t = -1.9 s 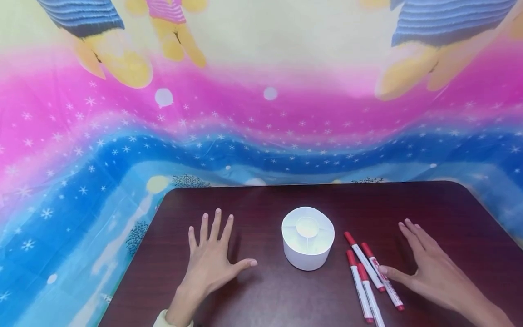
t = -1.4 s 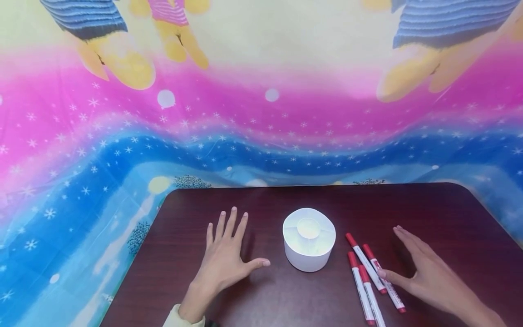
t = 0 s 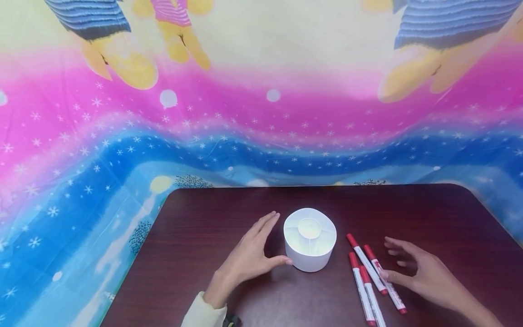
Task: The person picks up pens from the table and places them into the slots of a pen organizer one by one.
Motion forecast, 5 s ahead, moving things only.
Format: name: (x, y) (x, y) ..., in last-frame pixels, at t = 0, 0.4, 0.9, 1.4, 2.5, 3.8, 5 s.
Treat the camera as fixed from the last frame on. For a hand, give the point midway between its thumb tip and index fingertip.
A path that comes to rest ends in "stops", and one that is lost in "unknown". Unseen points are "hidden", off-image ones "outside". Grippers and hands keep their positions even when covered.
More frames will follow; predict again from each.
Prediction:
white marker with red cap: (385, 279) (385, 279) (385, 279) (385, 279) (390, 275) (383, 264) (356, 230)
left hand: (288, 237) (292, 236) (296, 237) stops
right hand: (387, 257) (386, 259) (384, 264) (380, 264) (387, 261) (383, 251) (357, 219)

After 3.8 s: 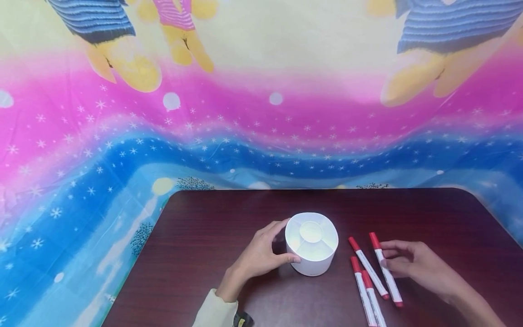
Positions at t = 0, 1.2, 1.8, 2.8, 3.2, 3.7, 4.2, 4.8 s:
white marker with red cap: (386, 269) (358, 234) (346, 218) (345, 214) (344, 218) (342, 219) (340, 219) (335, 221)
right hand: (385, 255) (360, 223) (350, 207) (350, 206) (348, 207) (347, 207) (345, 210) (341, 213)

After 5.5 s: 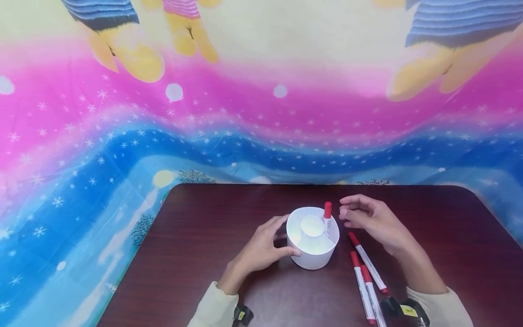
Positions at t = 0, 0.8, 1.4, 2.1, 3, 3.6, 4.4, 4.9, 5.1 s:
white marker with red cap: (368, 263) (368, 263) (368, 263) (368, 263) (369, 262) (376, 256) (377, 251) (369, 241) (368, 237)
right hand: (344, 209) (371, 228) (371, 235) (369, 240) (364, 250) (375, 242) (376, 235) (371, 224) (370, 220)

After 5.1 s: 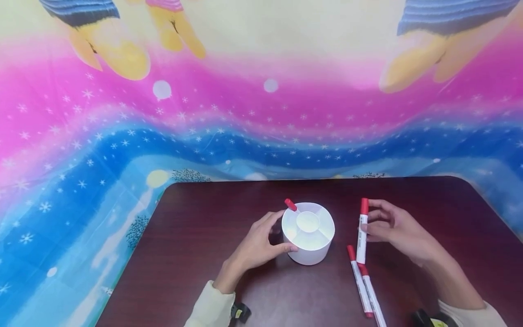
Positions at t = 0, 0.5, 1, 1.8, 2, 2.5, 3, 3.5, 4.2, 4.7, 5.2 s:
white marker with red cap: (363, 233) (353, 224) (347, 211) (346, 206) (344, 207) (342, 209) (341, 210) (339, 209) (336, 210) (327, 212) (294, 209)
right hand: (365, 215) (358, 205) (356, 193) (352, 191) (349, 195) (345, 198) (345, 201) (343, 200) stops

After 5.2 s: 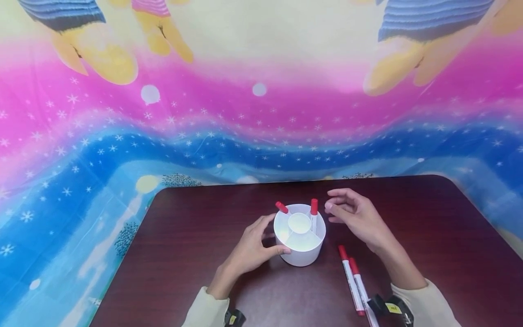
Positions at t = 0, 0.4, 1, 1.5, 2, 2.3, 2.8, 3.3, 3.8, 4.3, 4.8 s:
white marker with red cap: (364, 292) (364, 292) (364, 292) (364, 292) (364, 292) (364, 292) (364, 292) (365, 295) (367, 292) (360, 277) (351, 258)
right hand: (330, 201) (334, 198) (347, 206) (355, 225) (360, 241) (364, 252) (365, 267) (359, 275) (361, 274) (356, 257) (347, 239)

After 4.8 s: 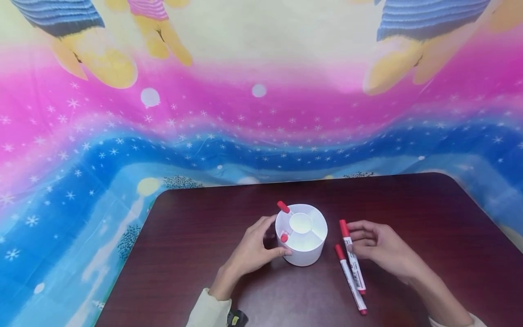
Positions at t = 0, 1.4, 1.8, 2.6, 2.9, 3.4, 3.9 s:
white marker with red cap: (353, 257) (333, 210) (333, 205) (330, 209) stops
right hand: (349, 238) (338, 196) (339, 194) (336, 196) stops

